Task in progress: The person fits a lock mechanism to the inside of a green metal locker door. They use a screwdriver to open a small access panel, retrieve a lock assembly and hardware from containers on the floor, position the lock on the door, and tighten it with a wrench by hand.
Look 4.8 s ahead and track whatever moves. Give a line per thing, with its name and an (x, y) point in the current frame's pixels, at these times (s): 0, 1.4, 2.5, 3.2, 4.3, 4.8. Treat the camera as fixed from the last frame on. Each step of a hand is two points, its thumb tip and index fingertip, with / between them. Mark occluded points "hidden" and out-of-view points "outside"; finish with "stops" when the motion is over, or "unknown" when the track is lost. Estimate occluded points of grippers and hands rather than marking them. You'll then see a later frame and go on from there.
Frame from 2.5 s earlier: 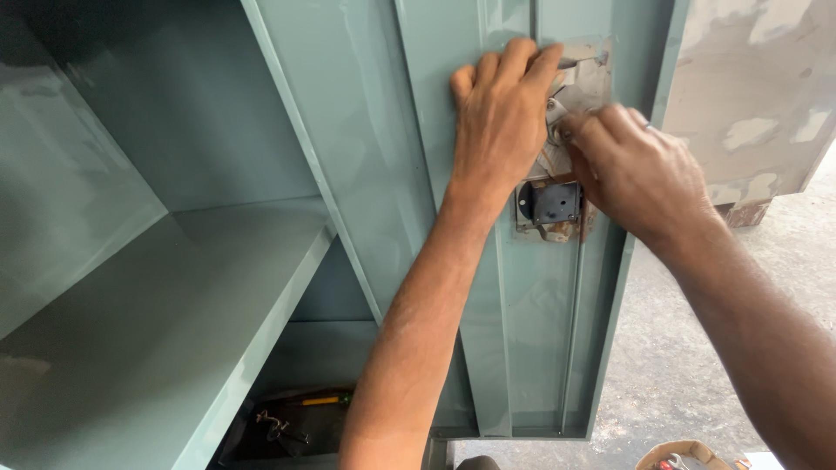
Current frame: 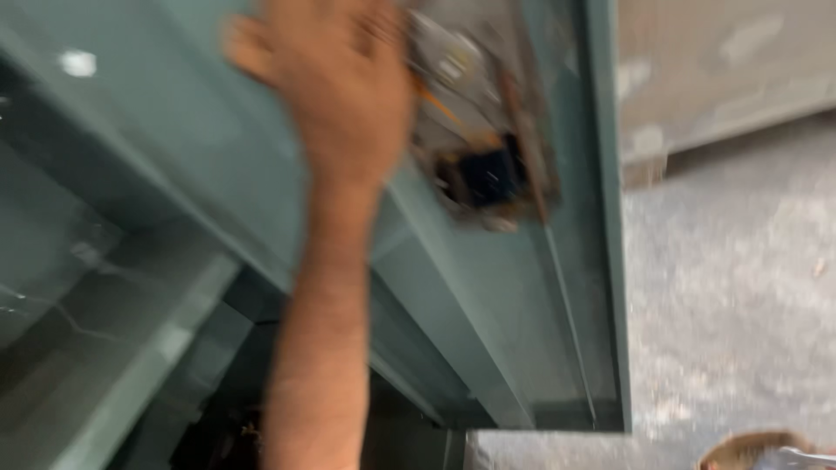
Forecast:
silver open-ended wrench: hidden outside outside outside (597, 21) (469, 184)
green metal locker door: (451, 242) (287, 244) stops
small metal nut: (453, 67) (453, 67) (504, 63) (487, 59) (503, 62) (483, 64)
left hand: outside (543, 131)/(549, 86) (514, 84)/(474, 41) (442, 114)/(441, 78) (500, 90)/(468, 32) (440, 93)/(435, 43)
right hand: (730, 388)/(738, 380) (552, 15)/(547, 4) outside (557, 3)/outside outside (463, 190)/(456, 196)

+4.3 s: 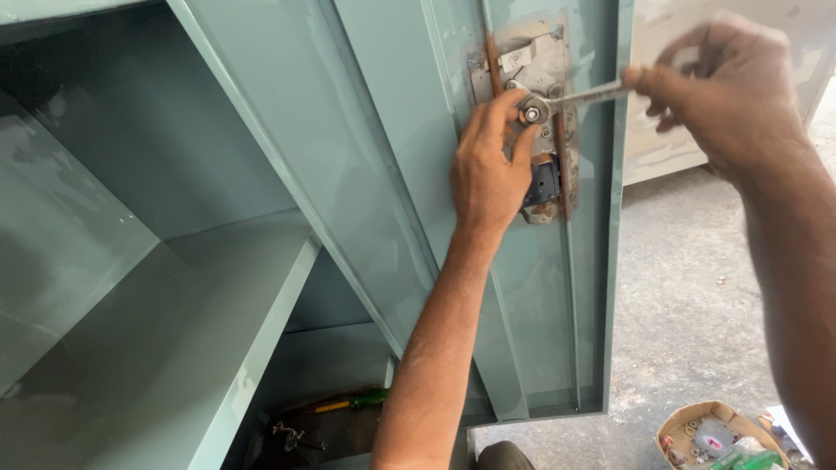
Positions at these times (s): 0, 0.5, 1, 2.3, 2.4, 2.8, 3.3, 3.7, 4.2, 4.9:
silver open-ended wrench: (601, 94) (514, 196) (636, 194) (627, 92) (625, 85) (624, 70) (615, 43) (618, 49) (598, 61) (584, 56)
left hand: (534, 132)/(518, 93) (491, 131)/(494, 98) (531, 123)/(537, 106) (542, 124)/(519, 103) (541, 117)/(519, 112) (543, 119)/(521, 118) (548, 114)/(525, 109) (547, 113)/(525, 113) (547, 114)/(532, 105) (546, 116)/(527, 110)
right hand: (632, 71)/(649, 73) (513, 198)/(499, 205) (635, 205)/(613, 206) (652, 93)/(657, 90) (655, 79)/(663, 79) (652, 60)/(659, 60) (643, 22)/(633, 25) (649, 29)/(647, 32) (625, 34)/(616, 34) (636, 9)/(597, 23)

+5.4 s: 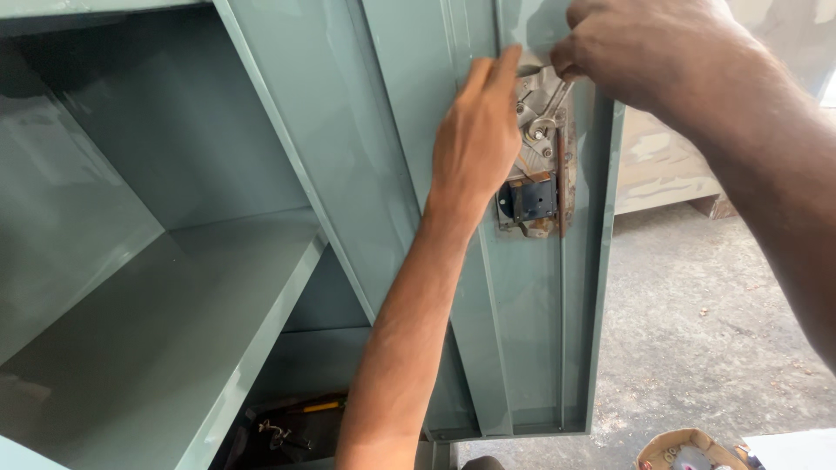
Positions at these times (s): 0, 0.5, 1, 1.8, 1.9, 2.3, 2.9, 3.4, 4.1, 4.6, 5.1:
silver open-ended wrench: (562, 94) (541, 83) (486, 190) (563, 94) (563, 89) (560, 96) (616, 126) (555, 102) (614, 99) (591, 109) (587, 158)
green metal locker door: (473, 235) (473, 235) (473, 235) (466, 228) (470, 224) (468, 220) (468, 225) (468, 225) (470, 226) (468, 227) (450, 228)
left hand: (502, 98)/(511, 70) (512, 86)/(516, 82) (504, 88)/(516, 82) (642, 200)/(630, 191) (625, 196)/(615, 184) (633, 223)/(605, 218) (638, 224)/(612, 224) (635, 223)/(611, 219) (645, 200)/(619, 198) (650, 227)/(639, 220) (503, 99)/(523, 74)
right hand: (582, 79)/(558, 64) (586, 82)/(581, 77) (505, 199)/(486, 210) (605, 75)/(573, 73) (611, 73)/(571, 71) (623, 69)/(584, 67) (630, 128)/(624, 128) (601, 83)/(571, 62) (638, 96)/(632, 87) (610, 111)/(635, 99) (593, 169)/(601, 174)

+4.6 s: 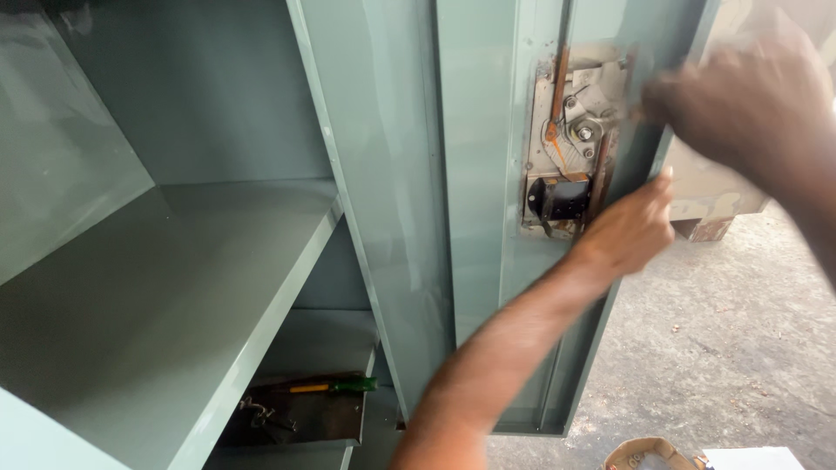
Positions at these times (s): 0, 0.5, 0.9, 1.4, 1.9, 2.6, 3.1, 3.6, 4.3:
silver open-ended wrench: (627, 115) (615, 164) (623, 106) (635, 139) (597, 206) (611, 111) (540, 170) (658, 132) (623, 107)
green metal locker door: (494, 219) (486, 219) (490, 218) (495, 221) (476, 216) (490, 219) (464, 233) (492, 219) (499, 220)
left hand: (661, 242)/(650, 233) (548, 91)/(573, 67) (559, 72)/(569, 65) (577, 77)/(584, 74) (562, 79)/(566, 82) (564, 81)/(580, 77) (572, 83)/(574, 82) (571, 78)/(574, 86) (586, 73)/(590, 70)
right hand: (648, 119)/(672, 111) (621, 177)/(626, 182) (649, 93)/(660, 95) (634, 154)/(668, 151) (612, 205)/(604, 215) (629, 108)/(655, 98) (529, 185)/(514, 197) (688, 141)/(711, 147) (633, 103)/(651, 86)

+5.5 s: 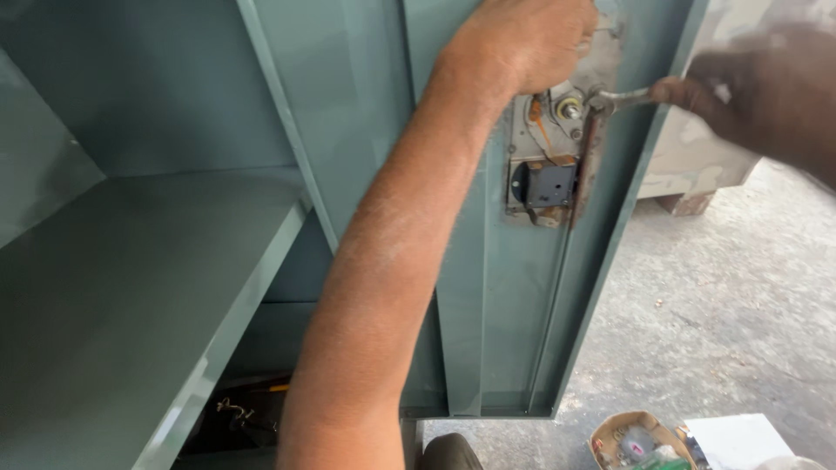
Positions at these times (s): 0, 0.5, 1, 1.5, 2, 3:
silver open-ended wrench: (640, 97) (610, 80) (626, 87) (626, 110) (622, 99) (583, 148)
green metal locker door: (477, 206) (485, 207) (469, 208) (451, 205) (438, 199) (428, 197)
left hand: (564, 45)/(569, 50) (562, 44)/(580, 42) (554, 52)/(565, 51) (545, 57)/(553, 67) (575, 45)/(555, 52) (566, 45)/(554, 48)
right hand: (662, 109)/(694, 108) (624, 72)/(650, 63) (642, 99)/(681, 65) (643, 125)/(697, 124) (634, 112)/(687, 93) (585, 164)/(600, 185)

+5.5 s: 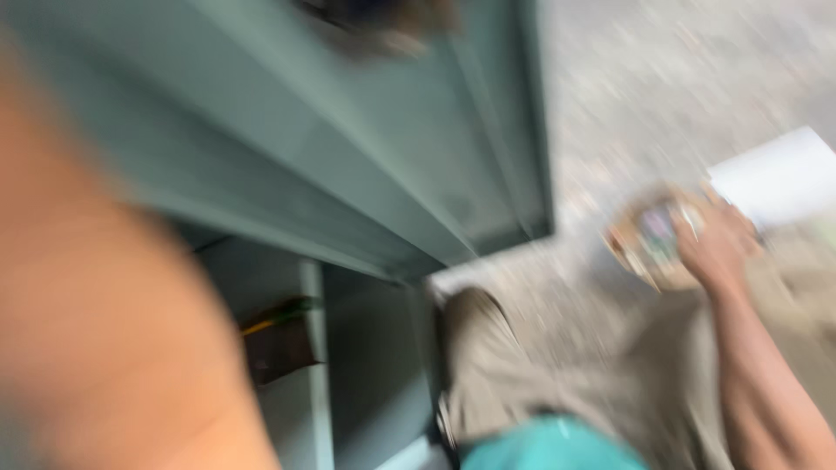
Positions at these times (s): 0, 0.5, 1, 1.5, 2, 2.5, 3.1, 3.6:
green metal locker door: (379, 117) (379, 117) (379, 117) (379, 117) (379, 117) (379, 117) (312, 51) (329, 36)
bunch of keys: hidden (198, 369) (198, 369) (209, 354) (222, 334) (241, 307) outside hidden

